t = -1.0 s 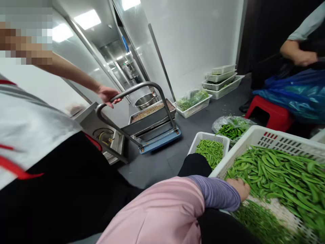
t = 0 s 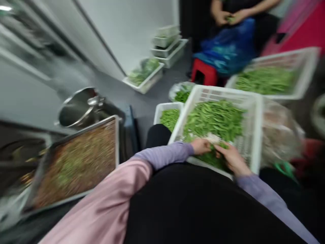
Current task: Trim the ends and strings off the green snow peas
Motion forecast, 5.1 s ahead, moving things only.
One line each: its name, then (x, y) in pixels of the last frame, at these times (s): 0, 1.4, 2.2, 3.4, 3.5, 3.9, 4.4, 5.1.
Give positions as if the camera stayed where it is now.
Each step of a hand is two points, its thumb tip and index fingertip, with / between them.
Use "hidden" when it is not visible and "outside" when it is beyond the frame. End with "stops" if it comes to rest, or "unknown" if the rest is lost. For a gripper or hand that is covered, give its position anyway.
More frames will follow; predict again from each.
bunch of green snow peas: (221, 149) hidden (230, 160) (222, 163) (221, 163) (222, 168) (227, 174) (227, 164)
left hand: (211, 152)/(209, 152) (199, 146)/(206, 140) (207, 153)/(208, 156) (212, 160)/(210, 160) (211, 162)/(210, 163) (212, 160)/(211, 160) (213, 158)/(218, 155) (211, 156)/(212, 160)

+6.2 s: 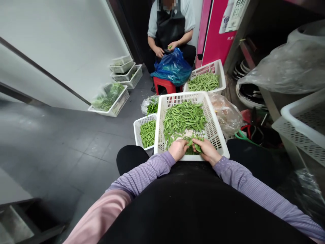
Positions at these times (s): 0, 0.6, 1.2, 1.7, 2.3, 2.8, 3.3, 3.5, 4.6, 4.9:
bunch of green snow peas: (198, 146) (200, 150) (204, 151) (198, 145) (211, 135) (199, 144) (201, 149) (202, 150) (200, 136) (197, 139)
left hand: (188, 147)/(189, 144) (189, 153)/(189, 154) (178, 140)/(184, 130) (189, 147)/(188, 152) (177, 141)/(178, 140) (185, 141)/(185, 144) (180, 143)/(186, 136) (187, 147)/(191, 144) (181, 137)/(180, 139) (188, 139)/(189, 138)
right hand: (190, 139)/(193, 140) (190, 146)/(193, 147) (196, 148)/(197, 150) (190, 149)/(190, 149) (208, 129)/(208, 127) (191, 141)/(193, 139) (192, 147)/(195, 147) (193, 148)/(194, 148) (192, 135)/(193, 134) (191, 139)/(192, 138)

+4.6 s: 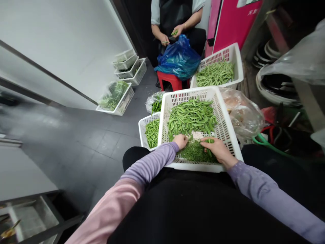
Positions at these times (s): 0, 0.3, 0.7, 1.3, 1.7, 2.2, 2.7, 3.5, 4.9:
bunch of green snow peas: (209, 144) (205, 147) (204, 152) (213, 148) (210, 147) (212, 148) (212, 148) (209, 156) (226, 135)
left hand: (188, 141)/(186, 143) (195, 147)/(196, 146) (199, 149)/(199, 151) (198, 149)/(198, 154) (190, 153)/(189, 155) (184, 152)/(184, 151) (183, 144)/(180, 141) (202, 159)/(202, 160) (189, 145)/(187, 146)
right hand: (199, 143)/(201, 140) (199, 147)/(199, 145) (201, 152)/(200, 150) (205, 145)/(207, 143) (204, 146)/(204, 142) (206, 141)/(207, 142) (204, 143)/(206, 141) (201, 152)/(202, 149) (222, 127)/(221, 125)

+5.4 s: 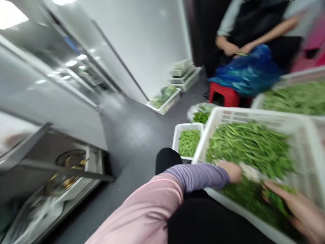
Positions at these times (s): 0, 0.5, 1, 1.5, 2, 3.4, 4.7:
bunch of green snow peas: (277, 200) (275, 202) (274, 205) (269, 200) (313, 197) (273, 193) (324, 194)

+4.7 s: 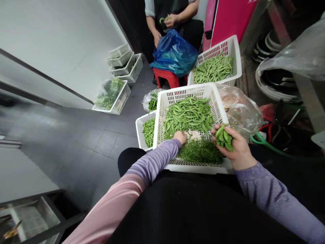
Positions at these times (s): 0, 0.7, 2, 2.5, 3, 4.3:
bunch of green snow peas: (224, 138) (200, 146) (207, 154) (212, 148) (216, 143) hidden
left hand: (186, 137)/(184, 138) (192, 148)/(191, 149) (193, 154)/(195, 154) (190, 168)/(184, 170) (182, 160)/(180, 158) (175, 148)/(172, 143)
right hand: (224, 128)/(221, 127) (193, 149)/(193, 144) (198, 152)/(201, 141) unknown

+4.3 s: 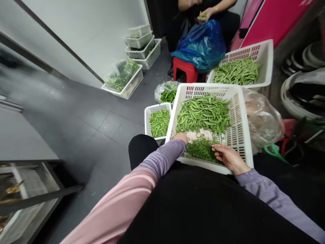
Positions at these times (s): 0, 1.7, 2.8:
left hand: (185, 142)/(183, 137) (199, 150)/(196, 152) (207, 143)/(206, 144)
right hand: (213, 145)/(212, 144) (224, 142)/(226, 140) (230, 138)/(228, 137)

